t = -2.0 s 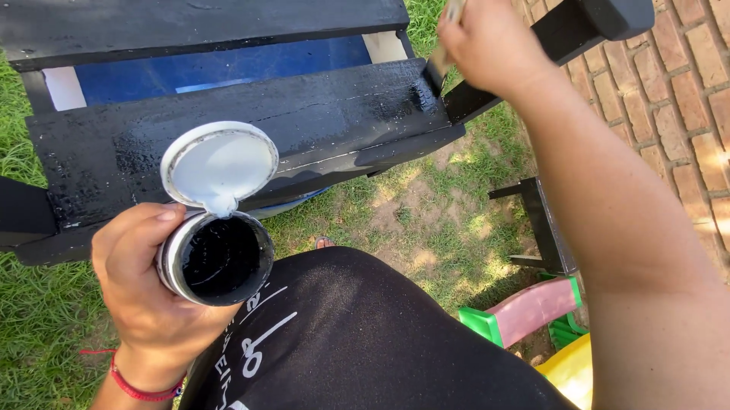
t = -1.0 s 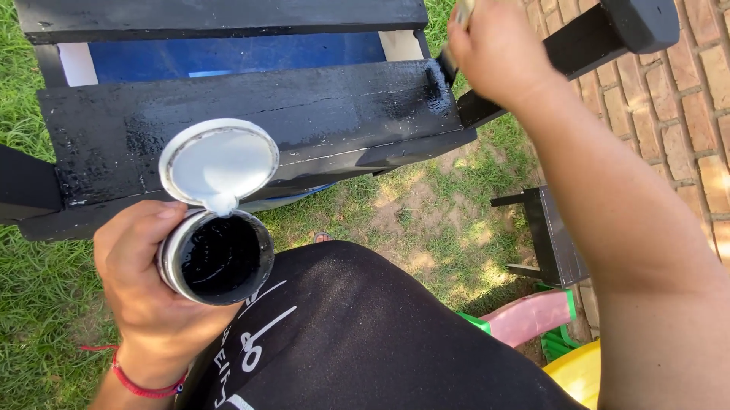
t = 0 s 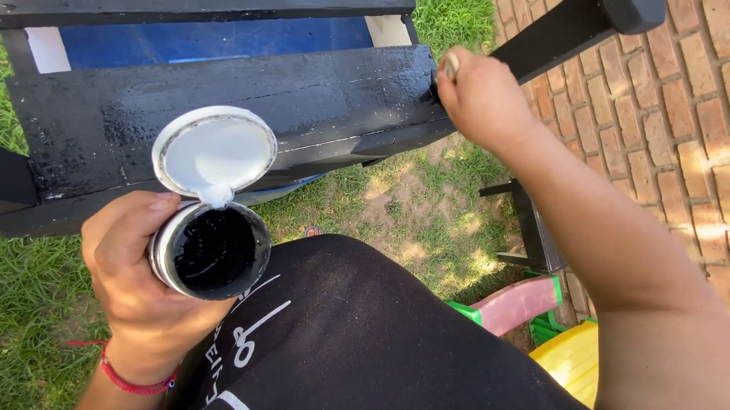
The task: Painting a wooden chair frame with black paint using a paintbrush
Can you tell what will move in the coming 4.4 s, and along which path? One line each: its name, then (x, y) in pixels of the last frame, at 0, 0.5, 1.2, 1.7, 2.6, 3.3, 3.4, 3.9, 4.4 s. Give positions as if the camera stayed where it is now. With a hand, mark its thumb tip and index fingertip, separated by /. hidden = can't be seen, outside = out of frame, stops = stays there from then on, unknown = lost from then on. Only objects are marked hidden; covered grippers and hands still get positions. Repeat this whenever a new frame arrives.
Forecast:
black paint jar with white flip lid: (212, 248) (222, 252) (223, 254) (239, 256) (225, 267) (212, 272) (218, 273) (253, 280) (230, 282)
paintbrush with pale wooden handle: (447, 77) (452, 75) (454, 95) (434, 101) (447, 79) (445, 123) (440, 132) (425, 105) (408, 68)
left hand: (250, 238)/(158, 207) (258, 246)/(170, 211) (260, 254)/(174, 214) (270, 260)/(191, 219) (261, 264)/(179, 228) (249, 274)/(176, 231) (253, 276)/(184, 235) (282, 283)/(212, 248) (262, 279)/(197, 249)
right hand: (445, 70)/(451, 88) (450, 54)/(458, 73) (458, 82)/(454, 94) (441, 84)/(437, 92) (452, 63)/(453, 77) (436, 128)/(440, 126) (429, 133)/(433, 134) (424, 101)/(426, 94) (415, 50)/(407, 62)

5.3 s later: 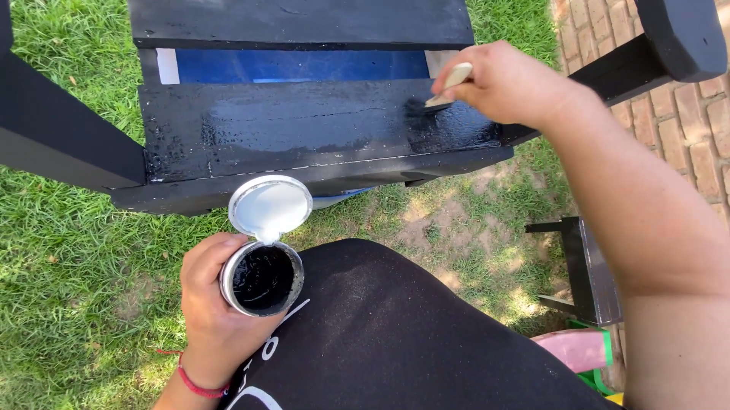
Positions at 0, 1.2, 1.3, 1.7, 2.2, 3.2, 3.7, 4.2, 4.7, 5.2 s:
black paint jar with white flip lid: (262, 277) (269, 281) (268, 280) (268, 278) (271, 277) (279, 273) (253, 280) (237, 291) (197, 311) (182, 316)
paintbrush with pale wooden handle: (443, 95) (460, 64) (492, 57) (498, 62) (467, 65) (380, 85) (400, 70) (422, 66) (315, 128) (229, 119)
left hand: (294, 282)/(236, 245) (300, 287)/(244, 247) (298, 287)/(242, 247) (297, 287)/(244, 244) (301, 283)/(249, 242) (307, 280)/(258, 237) (290, 289)/(231, 251) (278, 298)/(215, 260) (246, 305)/(168, 285) (237, 303)/(143, 294)
right hand: (445, 98)/(441, 104) (474, 56)/(461, 62) (497, 47)/(483, 57) (511, 49)/(502, 62) (480, 54)/(465, 62) (390, 70)/(386, 70) (414, 63)/(410, 77) (426, 52)/(415, 63) (325, 132)/(320, 132) (228, 118)/(227, 128)

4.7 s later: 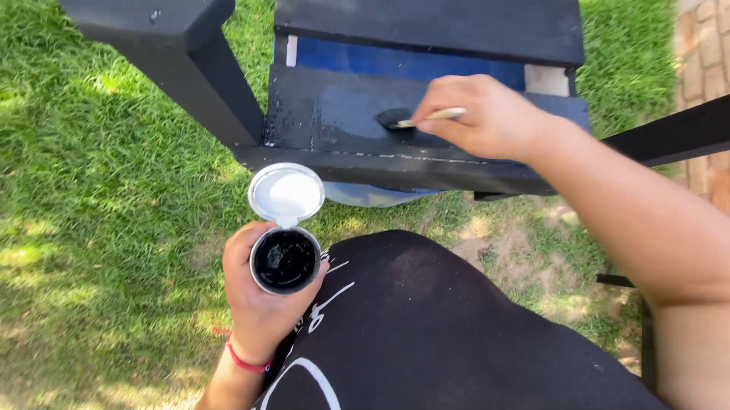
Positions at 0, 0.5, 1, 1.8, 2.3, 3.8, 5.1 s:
black paint jar with white flip lid: (285, 259) (274, 259) (259, 266) (274, 272) (290, 266) (317, 235) (318, 231)
paintbrush with pale wooden handle: (415, 120) (344, 99) (379, 133) (395, 137) (478, 123) (448, 152) (462, 139)
left hand: (322, 265)/(269, 230) (316, 261)/(251, 232) (302, 266)/(236, 238) (314, 277)/(252, 246) (329, 273)/(272, 238) (351, 248)/(309, 201) (352, 249)/(309, 202)
right hand: (424, 123)/(418, 124) (344, 99)/(340, 107) (377, 137)/(380, 144) (407, 147)/(383, 150) (482, 122)/(475, 123) (455, 160)/(435, 154) (469, 137)/(462, 147)

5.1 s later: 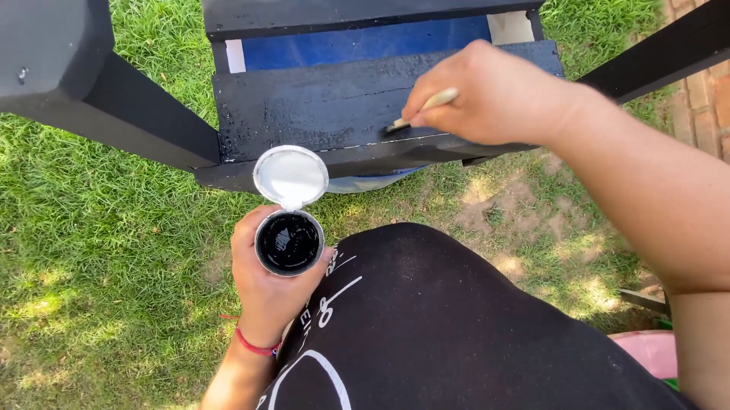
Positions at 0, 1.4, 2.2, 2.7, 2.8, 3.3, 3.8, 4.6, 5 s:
black paint jar with white flip lid: (289, 241) (305, 240) (320, 239) (327, 235) (326, 235) (358, 218) (358, 218) (322, 240) (320, 246)
paintbrush with pale wooden handle: (415, 116) (615, 93) (618, 76) (596, 111) (636, 135) (609, 185) (586, 117) (564, 103) (583, 122)
left hand: (329, 252)/(273, 215) (343, 253)/(290, 209) (346, 261)/(317, 210) (350, 258)/(320, 203) (350, 257)/(322, 200) (380, 244)/(359, 188) (381, 243)/(359, 187) (338, 262)/(328, 216) (330, 267)/(324, 213)
right hand: (421, 114)/(417, 124) (620, 75)/(615, 82) (614, 80)/(608, 80) (597, 121)/(599, 110) (628, 138)/(631, 127) (609, 202)/(609, 186) (582, 123)/(578, 116) (573, 98)/(579, 93) (584, 124)/(584, 123)

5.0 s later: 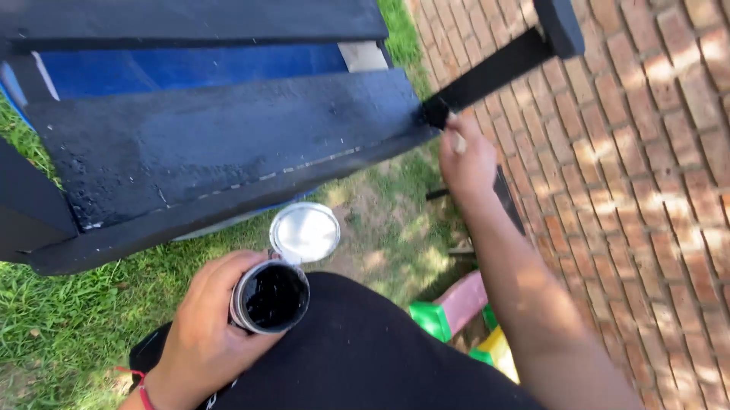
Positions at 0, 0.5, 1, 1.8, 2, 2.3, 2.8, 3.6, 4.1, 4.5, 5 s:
black paint jar with white flip lid: (271, 295) (296, 274) (290, 264) (313, 244) (311, 247) (317, 247) (319, 252) (323, 254) (324, 252) (318, 247) (310, 245)
paintbrush with pale wooden handle: (449, 125) (443, 153) (442, 142) (443, 133) (441, 134) (441, 132) (441, 131) (446, 132) (443, 151) (454, 127) (510, 113)
left hand: (290, 313)/(264, 256) (318, 297)/(292, 240) (320, 283)/(280, 230) (343, 263)/(302, 213) (342, 264)/(297, 215) (347, 265)/(302, 214) (350, 269)/(302, 219) (356, 270)/(307, 223) (356, 270)/(308, 223) (349, 266)/(301, 215) (343, 261)/(297, 214)
right hand: (451, 127)/(449, 126) (435, 163)/(448, 155) (445, 155)/(445, 146) (436, 140)/(445, 154) (435, 140)/(441, 154) (439, 133)/(440, 144) (446, 135)/(438, 140) (449, 136)/(444, 134) (441, 154)/(436, 152) (454, 128)/(444, 120) (501, 128)/(497, 137)

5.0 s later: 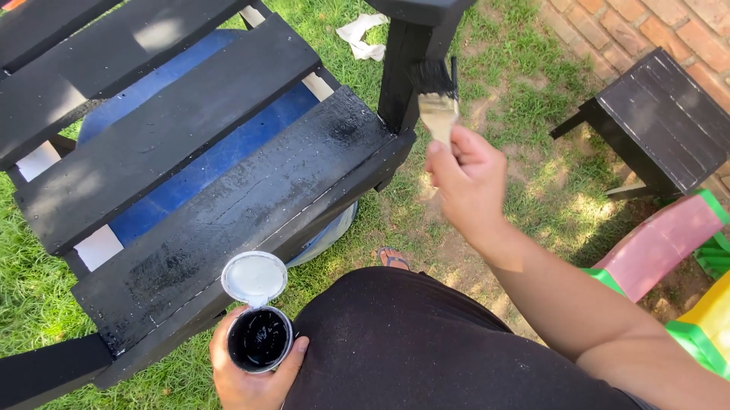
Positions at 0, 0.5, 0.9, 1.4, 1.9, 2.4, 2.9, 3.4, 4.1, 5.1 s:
black paint jar with white flip lid: (259, 337) (262, 333) (268, 328) (264, 330) (260, 327) (260, 321) (258, 326) stops
paintbrush with pale wooden handle: (439, 118) (448, 92) (437, 89) (477, 92) (437, 111) (432, 103) (420, 113) (480, 85) (459, 83) (453, 124)
left hand: (302, 340)/(243, 311) (303, 339)/(250, 308) (307, 338)/(253, 304) (304, 336)/(250, 305) stops
right hand: (436, 141)/(430, 159) (456, 111)/(455, 142) (448, 98)/(470, 134) (492, 101)/(497, 138) (454, 122)/(450, 149) (431, 116)/(421, 123) (423, 122)/(410, 131) (475, 107)/(464, 115) (478, 97)/(481, 88) (472, 137)/(462, 131)

